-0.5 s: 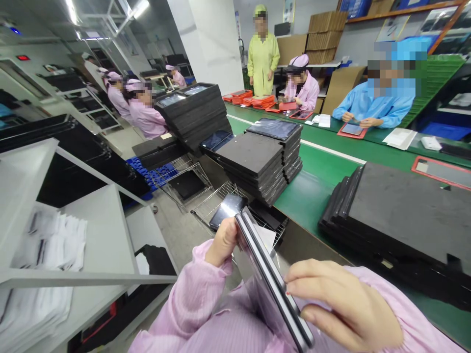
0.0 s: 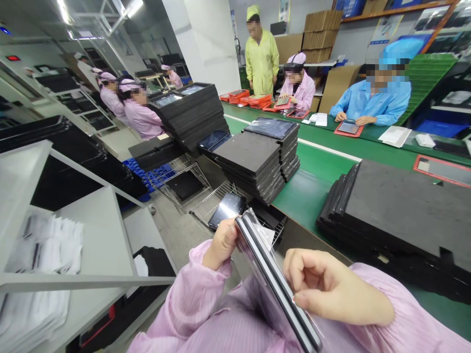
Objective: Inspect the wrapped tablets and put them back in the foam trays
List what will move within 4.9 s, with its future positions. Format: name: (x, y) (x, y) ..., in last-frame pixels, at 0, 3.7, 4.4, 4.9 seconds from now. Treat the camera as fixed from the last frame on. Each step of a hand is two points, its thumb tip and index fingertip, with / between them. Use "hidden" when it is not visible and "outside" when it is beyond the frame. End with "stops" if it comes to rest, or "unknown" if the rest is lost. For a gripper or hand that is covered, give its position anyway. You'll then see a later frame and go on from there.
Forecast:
grey tablet in clear film: (271, 286) hidden (190, 302) hidden
grey tablet in clear film: (283, 277) (224, 208) (224, 203) hidden
grey tablet in clear film: (277, 281) hidden (217, 255) (225, 209)
right hand: (289, 302)/(305, 293) (222, 222)/(224, 229) (222, 274)/(219, 275) (228, 203)/(228, 207)

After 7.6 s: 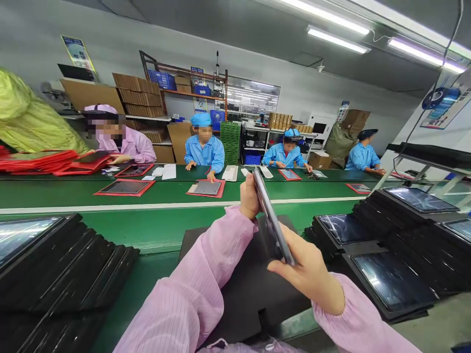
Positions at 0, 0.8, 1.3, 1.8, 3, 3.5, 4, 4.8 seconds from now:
grey tablet in clear film: (271, 218) (276, 239) (278, 241) (283, 239) (299, 205) (264, 239) (265, 231) (292, 233)
right hand: (272, 261)/(270, 221) (278, 209)/(286, 220) (274, 201)/(282, 208) (287, 212)/(294, 224) (325, 194)/(322, 199) (271, 220)/(284, 234) unknown

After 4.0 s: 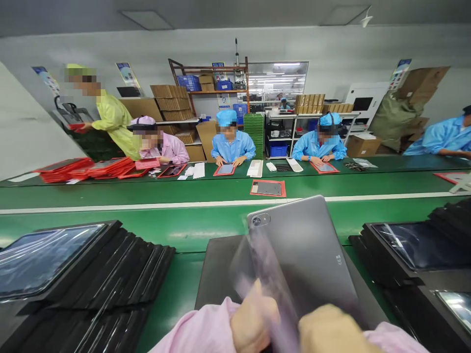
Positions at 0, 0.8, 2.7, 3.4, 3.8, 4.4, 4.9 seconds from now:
grey tablet in clear film: (303, 265) (347, 271) (312, 273) stops
grey tablet in clear film: (48, 257) (48, 257) (132, 202) (246, 284) (253, 305) (247, 303) (245, 274)
left hand: (277, 324)/(284, 289) (323, 336)/(331, 303) (105, 205)/(114, 188) (213, 216)/(225, 200) outside/(213, 344) (213, 308)/(210, 279) (205, 333)/outside

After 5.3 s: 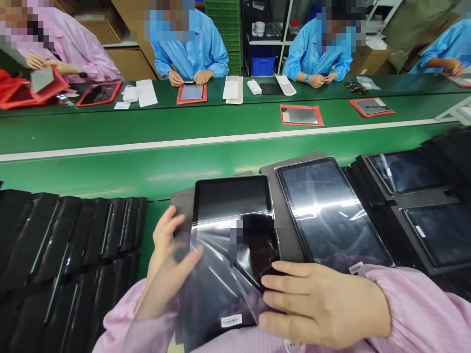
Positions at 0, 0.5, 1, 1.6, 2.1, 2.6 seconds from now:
grey tablet in clear film: (234, 250) (235, 247) (244, 252) (232, 249) (232, 304) (267, 298)
left hand: (196, 242)/(186, 219) (200, 202)/(192, 177) (200, 204)/(195, 181) (206, 189)/(199, 196) unknown
right hand: (288, 339)/(260, 328) (246, 209)/(255, 216) (255, 176)/(263, 184) outside (316, 253)/(304, 182) (279, 233)/(264, 220)

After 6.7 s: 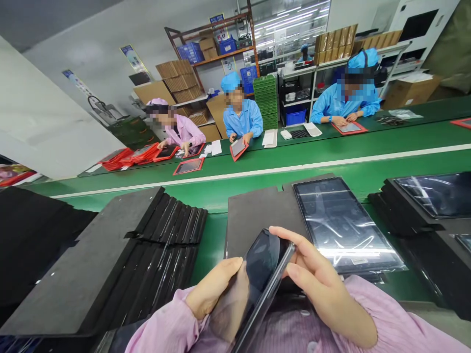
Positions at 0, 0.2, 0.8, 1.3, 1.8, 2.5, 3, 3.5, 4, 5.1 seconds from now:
grey tablet in clear film: (252, 292) (250, 290) (241, 296) (272, 239) (273, 225) (270, 227) (265, 233) (266, 216) (269, 217) (282, 224)
left hand: (252, 261)/(245, 276) (248, 258)/(241, 274) (244, 246)/(238, 259) (258, 207)/(265, 215) (256, 200)/(263, 206) (254, 195)/(259, 199) (253, 191)/(255, 204) (258, 193)/(259, 202) (244, 206)/(250, 202) (261, 209)/(255, 195)
right hand: (282, 262)/(271, 232) (290, 267)/(273, 232) (285, 240)/(274, 215) (269, 239)/(280, 185) (274, 280)/(277, 209) (277, 283)/(273, 214) (282, 296)/(268, 222) (270, 256)/(270, 194) (315, 222)/(302, 196) (311, 231)/(302, 209)

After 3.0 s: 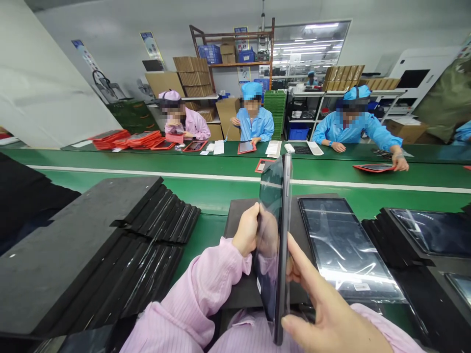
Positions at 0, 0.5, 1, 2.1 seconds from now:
grey tablet in clear film: (274, 245) (275, 227) (281, 228) (291, 238)
left hand: (263, 199)/(263, 212) (265, 202)/(265, 211) (254, 213)/(261, 210) (277, 219)/(268, 204)
right hand: (290, 317)/(282, 234) (284, 271)/(287, 206) (332, 241)/(317, 213) (319, 250)/(310, 225)

